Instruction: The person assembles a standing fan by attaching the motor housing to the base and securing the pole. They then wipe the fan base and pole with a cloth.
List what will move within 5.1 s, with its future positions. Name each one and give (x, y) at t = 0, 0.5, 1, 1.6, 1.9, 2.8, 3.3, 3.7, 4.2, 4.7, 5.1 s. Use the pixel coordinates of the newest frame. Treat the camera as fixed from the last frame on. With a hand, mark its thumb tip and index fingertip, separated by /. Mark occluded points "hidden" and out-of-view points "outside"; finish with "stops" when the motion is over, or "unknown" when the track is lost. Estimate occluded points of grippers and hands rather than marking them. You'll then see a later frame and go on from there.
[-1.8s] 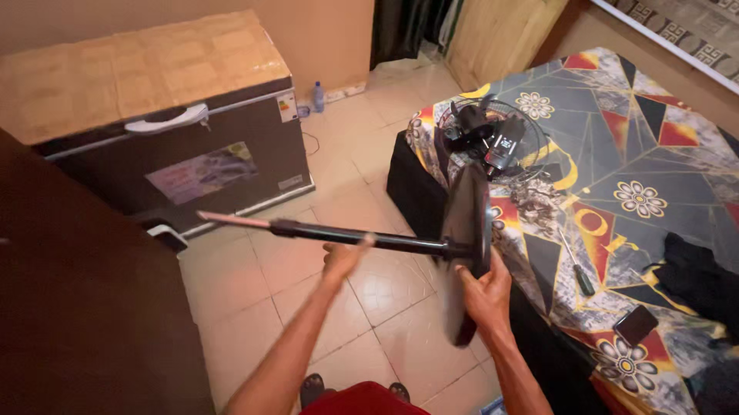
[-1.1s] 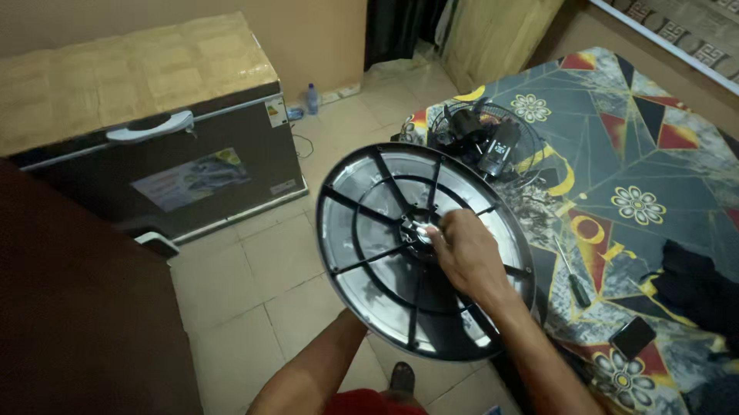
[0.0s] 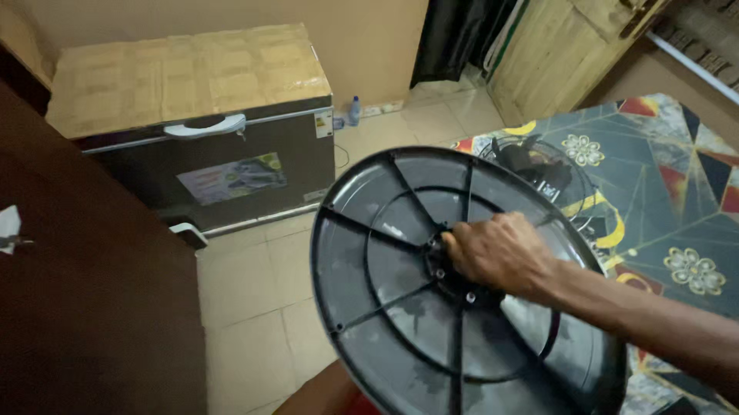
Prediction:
black fan stand with round base and pole: (460, 271) (443, 254) (415, 226) (385, 204) (374, 198) (360, 152) (363, 150) (361, 161) (360, 151) (375, 150) (376, 153)
left hand: (433, 343)/(412, 294) (406, 311)/(385, 274) (366, 281)/(353, 252) (358, 228)/(351, 208) (351, 219)/(348, 201) (346, 196)/(346, 183) (342, 198)/(347, 188) (339, 194)/(347, 187) (337, 188)/(351, 186) (357, 192)/(371, 191) (360, 192)/(372, 192)
right hand: (442, 240)/(469, 246) (448, 228)/(449, 205) (403, 204)/(402, 174) (375, 147)/(376, 129) (340, 140)/(352, 122) (337, 109)/(348, 98) (341, 105)/(354, 102) (346, 117)/(351, 112) (327, 93)/(346, 100) (374, 82)/(387, 101) (378, 91)/(382, 110)

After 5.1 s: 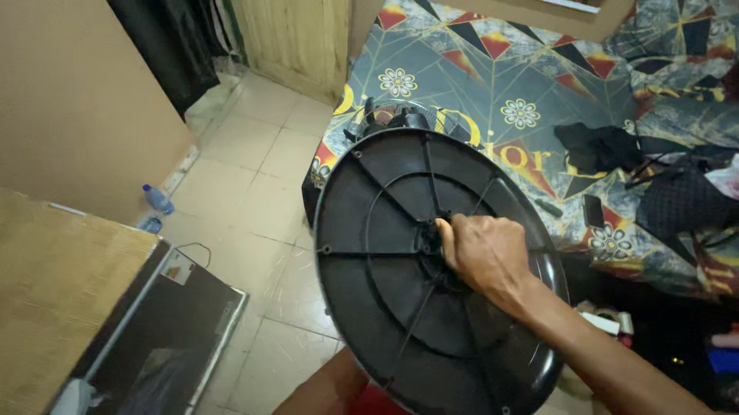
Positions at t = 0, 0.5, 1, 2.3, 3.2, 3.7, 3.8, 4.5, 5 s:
black fan stand with round base and pole: (436, 263) (376, 220) (350, 236) (462, 308) (505, 313) (534, 382) (489, 377) (567, 367) (620, 396)
left hand: (425, 300)/(419, 284) (373, 233)/(364, 226) (346, 253)/(337, 251) (458, 346)/(435, 346) (648, 362)/(587, 347) outside outside (554, 410)/(487, 412) (634, 316)/(606, 324)
right hand: (438, 222)/(459, 236) (370, 185)/(392, 193) (350, 211)/(360, 208) (486, 239)/(482, 223) (554, 265)/(533, 234) (607, 302)/(611, 256) (640, 297)/(674, 258) (515, 325)/(524, 318) (537, 360)/(512, 323)

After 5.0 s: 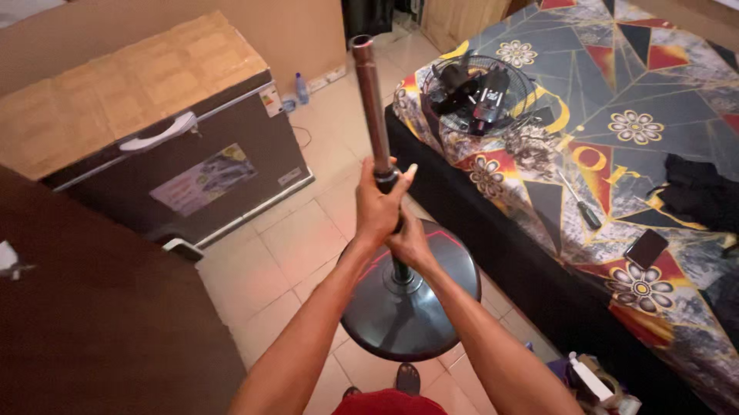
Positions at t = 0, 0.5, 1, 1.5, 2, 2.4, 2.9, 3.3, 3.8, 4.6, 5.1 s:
black fan stand with round base and pole: (401, 271) (406, 242) (402, 180) (425, 149) (419, 159) (417, 183) (416, 247) (437, 314) (458, 401) (368, 371) (280, 337)
black and white patterned cloth: (531, 150) (531, 150) (531, 150) (519, 131) (567, 111) (579, 81) (457, 224) (477, 294) (496, 394) (477, 349) (369, 334)
left hand: (409, 171)/(389, 166) (409, 191)/(387, 174) (393, 147)/(385, 151) (422, 131)/(419, 135) (418, 140)/(413, 143) (416, 139)/(412, 142) (407, 189)/(404, 202) (416, 246)/(410, 258) (432, 325)/(428, 334) (346, 301)/(341, 310) (259, 264)/(256, 278)
right hand: (380, 232)/(386, 205) (394, 218)/(390, 200) (493, 162)/(502, 155) (513, 143)/(516, 141) (601, 92)/(612, 87) (618, 78)/(621, 70) (437, 228)/(438, 206) (462, 301)/(457, 282) outside (509, 314)/(506, 306) (344, 341)/(348, 307)

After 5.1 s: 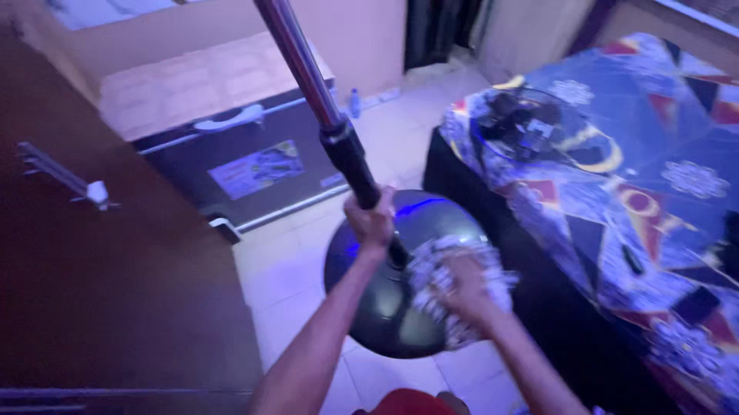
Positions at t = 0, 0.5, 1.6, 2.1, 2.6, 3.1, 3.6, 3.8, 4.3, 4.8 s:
black fan stand with round base and pole: (396, 251) (335, 151) outside outside outside outside outside outside outside outside
black and white patterned cloth: (456, 282) (396, 179) (278, 4) (263, 11) (249, 23) (254, 17) (269, 17) (258, 19) (272, 23) outside
left hand: (391, 185)/(385, 196) (327, 93)/(328, 112) outside outside outside outside outside outside stops
right hand: (430, 286)/(437, 257) (373, 181)/(388, 166) (262, 13)/outside (250, 20)/(257, 6) (233, 31)/(232, 19) (241, 31)/(248, 13) (250, 25)/(255, 11) (247, 32)/(238, 22) (271, 37)/(258, 21) (263, 4)/outside

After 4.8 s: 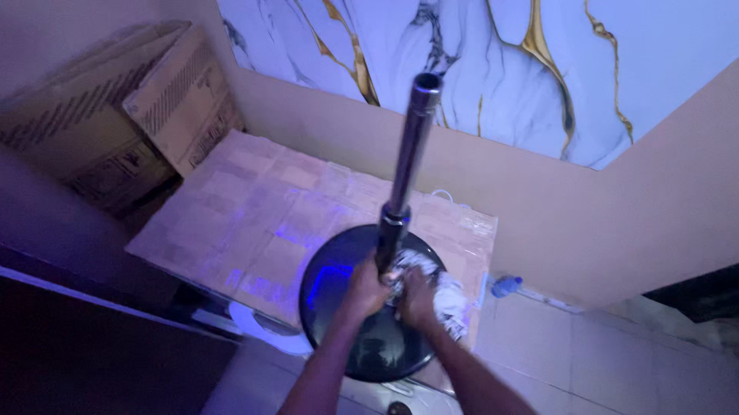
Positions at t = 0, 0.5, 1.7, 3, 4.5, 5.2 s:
black fan stand with round base and pole: (381, 288) (395, 283) (377, 281) (399, 290) (345, 298) (427, 335)
black and white patterned cloth: (430, 288) (440, 281) (418, 336) (354, 353) (399, 266) (406, 276)
left hand: (391, 276)/(383, 255) (398, 271)/(397, 245) (403, 282)/(394, 263) (414, 299)/(402, 290) (443, 225)/(432, 233) (485, 223)/(461, 226)
right hand: (402, 296)/(406, 268) (422, 279)/(422, 253) (386, 338)/(418, 322) (324, 356)/(346, 331) (397, 249)/(420, 242) (422, 266)/(430, 258)

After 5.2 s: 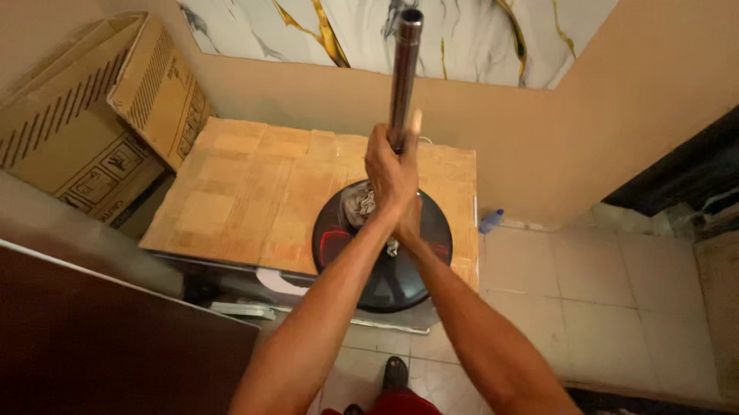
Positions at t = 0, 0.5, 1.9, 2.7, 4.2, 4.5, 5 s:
black fan stand with round base and pole: (385, 236) (402, 248) (469, 249) (481, 245) (437, 309) (494, 305) (532, 328)
black and white patterned cloth: (367, 210) (393, 223) (446, 236) (437, 245) (341, 270) (371, 163) (439, 295)
left hand: (414, 129)/(396, 139) (461, 136)/(441, 157) (446, 133)/(422, 132) (430, 166)/(405, 168) (388, 284)/(347, 297) (445, 318)/(407, 299) (464, 300)/(421, 317)
right hand: (379, 198)/(386, 190) (400, 181)/(404, 169) (412, 204)/(401, 179) (416, 224)/(393, 215) (360, 245)/(327, 224) (371, 242)/(334, 225) (444, 322)/(423, 297)

